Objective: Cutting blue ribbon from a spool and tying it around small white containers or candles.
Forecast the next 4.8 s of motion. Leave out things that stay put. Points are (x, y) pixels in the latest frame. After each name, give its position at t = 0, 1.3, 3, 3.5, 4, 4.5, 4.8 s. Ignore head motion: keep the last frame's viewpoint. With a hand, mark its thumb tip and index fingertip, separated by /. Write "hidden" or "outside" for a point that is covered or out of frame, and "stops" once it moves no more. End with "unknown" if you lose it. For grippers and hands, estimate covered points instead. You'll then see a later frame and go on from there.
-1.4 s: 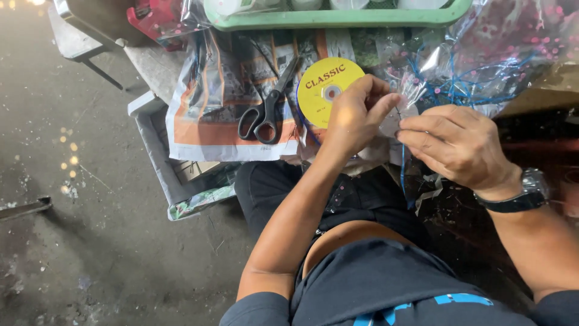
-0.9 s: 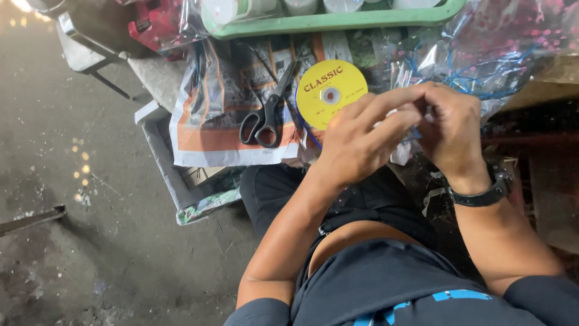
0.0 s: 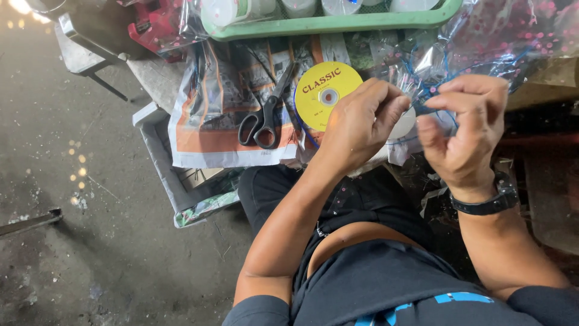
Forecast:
black-handled scissors: (268, 110) (270, 100) (289, 167) (244, 114) stops
yellow ribbon spool: (329, 97) (329, 97) (329, 97) (329, 97) (320, 93) (312, 94) (312, 94)
white candle in clear wrap: (401, 122) (379, 118) (379, 118) (379, 118) (379, 118) (379, 118) (388, 110)
dark blue ribbon: (303, 127) (303, 127) (303, 127) (342, 157) (262, 155) (346, 85) (364, 86)
thin light blue string: (418, 101) (358, 92) hidden hidden hidden hidden hidden
left hand: (406, 103)/(398, 109) (258, 129)/(251, 107) (281, 168)/(287, 147) (335, 156)/(338, 147) (271, 197)/(284, 189) (346, 99)/(342, 99) (379, 84)/(379, 86)
right hand: (421, 118)/(432, 99) (374, 102)/(378, 103) (473, 97)/(458, 97) (354, 159)/(355, 154) (331, 152)/(318, 123) (402, 126)/(416, 77) (386, 133)/(391, 100)

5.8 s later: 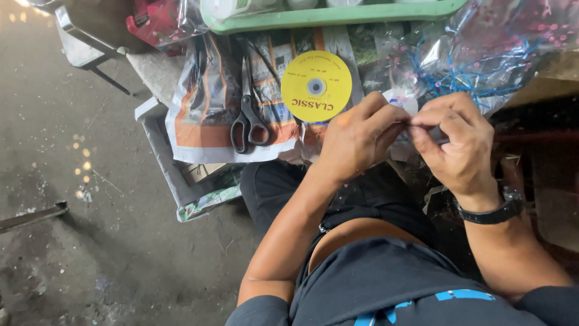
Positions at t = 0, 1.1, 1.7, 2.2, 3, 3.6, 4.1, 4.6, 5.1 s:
black-handled scissors: (247, 109) (247, 109) (247, 109) (247, 109) (247, 109) (247, 109) (249, 113) (332, 158) (377, 172)
left hand: (401, 123)/(403, 114) (403, 93)/(394, 88) (397, 94)/(394, 102) (377, 113)/(372, 113) (388, 130)/(368, 133) (346, 141)/(345, 133) (243, 137)/(236, 113) (330, 193)/(342, 157) (375, 208)/(381, 181)
right hand: (415, 123)/(417, 118) (411, 100)/(414, 101) (422, 93)/(415, 90) (415, 97)/(418, 97) (406, 90)/(418, 93) (409, 100)/(429, 71) (414, 123)/(443, 80) (417, 106)/(422, 107) (415, 118)/(422, 110)

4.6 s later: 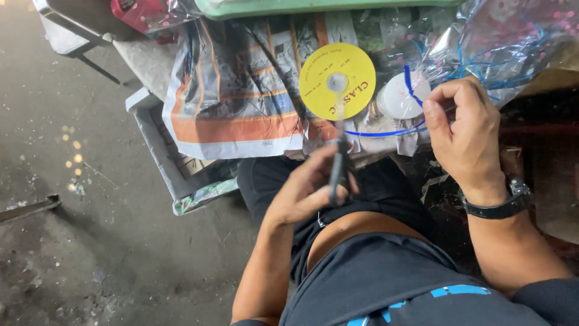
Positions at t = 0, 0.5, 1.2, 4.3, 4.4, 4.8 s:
black-handled scissors: (340, 156) (387, 170) (406, 161) (235, 92) (232, 102) (258, 87)
white candle in clear wrap: hidden hidden hidden hidden (440, 9) (393, 103)
dark blue ribbon: (413, 92) (413, 92) outside stops
left hand: (338, 193)/(350, 154) (385, 209)/(390, 178) (384, 195)/(400, 151) (259, 110)/(237, 81) (242, 122)/(233, 100) (183, 84)/(183, 84)
right hand: (431, 100)/(436, 101) (428, 112)/(436, 104) (444, 98)/(449, 72) unknown

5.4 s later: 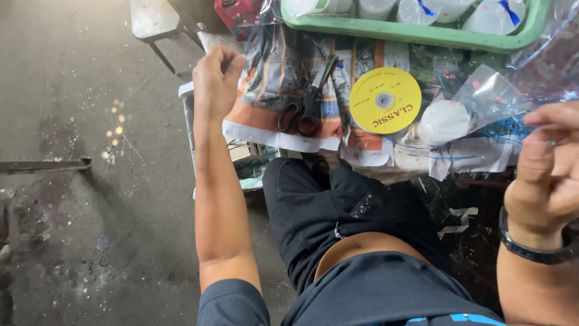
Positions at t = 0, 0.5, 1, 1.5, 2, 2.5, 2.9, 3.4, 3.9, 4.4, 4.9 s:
white candle in clear wrap: (443, 122) (443, 122) (443, 122) (443, 122) (449, 123) (449, 123) (441, 124) (442, 129) (438, 132) stops
thin light blue string: (251, 68) (304, 110) hidden hidden hidden hidden hidden hidden hidden hidden hidden
left hand: (244, 60)/(240, 69) (292, 113)/(284, 118) (327, 131)/(322, 91) (328, 93)/(338, 80) (442, 147)/(437, 94) (439, 122)/(437, 117) (437, 120)/(433, 120) (436, 122)/(430, 123) (438, 126)/(433, 125) (433, 127)/(437, 124) (429, 129)/(440, 123)
right hand: (536, 143)/(521, 143) (325, 121)/(310, 100) (406, 150)/(405, 149) (490, 137)/(505, 97) (447, 150)/(476, 87) (455, 135)/(455, 103) (462, 130)/(460, 116) (462, 124)/(447, 110) (450, 127)/(448, 122) (448, 127)/(448, 120) (447, 118)/(443, 113)

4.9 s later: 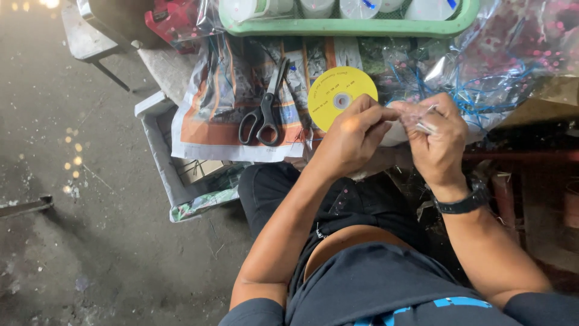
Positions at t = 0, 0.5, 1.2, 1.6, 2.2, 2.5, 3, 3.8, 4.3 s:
white candle in clear wrap: (394, 129) (392, 152) (381, 157) (393, 132) (389, 167) (425, 95) (402, 107) (385, 121) (378, 113)
thin light blue string: hidden hidden hidden (385, 115) (387, 111) (445, 112) (416, 146) (389, 126) (384, 136)
left hand: (387, 123)/(396, 116) (370, 131)/(385, 90) (384, 114)/(373, 120) (368, 123)/(361, 129) (374, 103)/(373, 101) (410, 148)/(407, 144) (408, 162)/(408, 171) (379, 150)/(378, 166) (375, 142)/(384, 161)
right hand: (402, 111)/(397, 106) (404, 151)/(397, 144) (390, 149)/(384, 143) (426, 115)/(413, 121) (429, 139)/(414, 146) (483, 90)/(461, 98) (451, 96)/(437, 103) (398, 107)/(395, 102) (385, 124)/(389, 115)

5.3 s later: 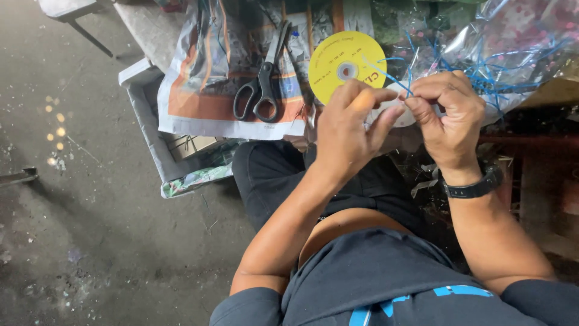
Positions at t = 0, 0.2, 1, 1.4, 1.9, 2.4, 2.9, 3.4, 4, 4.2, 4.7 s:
white candle in clear wrap: (395, 109) (403, 110) (402, 119) (402, 116) (402, 115) (400, 116) (398, 115) (405, 114) (413, 119) (414, 121) (417, 117)
thin light blue string: (400, 84) (402, 84) (423, 90) (415, 90) (418, 112) (408, 118) (405, 108) (410, 106) (431, 108) (435, 99) (428, 107)
left hand: (398, 106)/(393, 96) (410, 102)/(402, 100) (419, 85)/(414, 77) (407, 96)/(400, 110) (402, 102)/(392, 101) (392, 63)/(379, 42) (403, 89)/(396, 91) (397, 96)/(398, 94) (431, 92)/(428, 85) (417, 107)/(430, 97) (418, 115)/(419, 114)
right hand: (409, 99)/(411, 100) (415, 99)/(412, 96) (430, 96)/(430, 91) (427, 95)/(427, 93) (434, 117)/(439, 116) (427, 158)/(425, 151) (412, 135)/(406, 132) (422, 93)/(420, 109) (439, 118)/(444, 110) (449, 104)/(445, 99) (445, 107)/(444, 104)

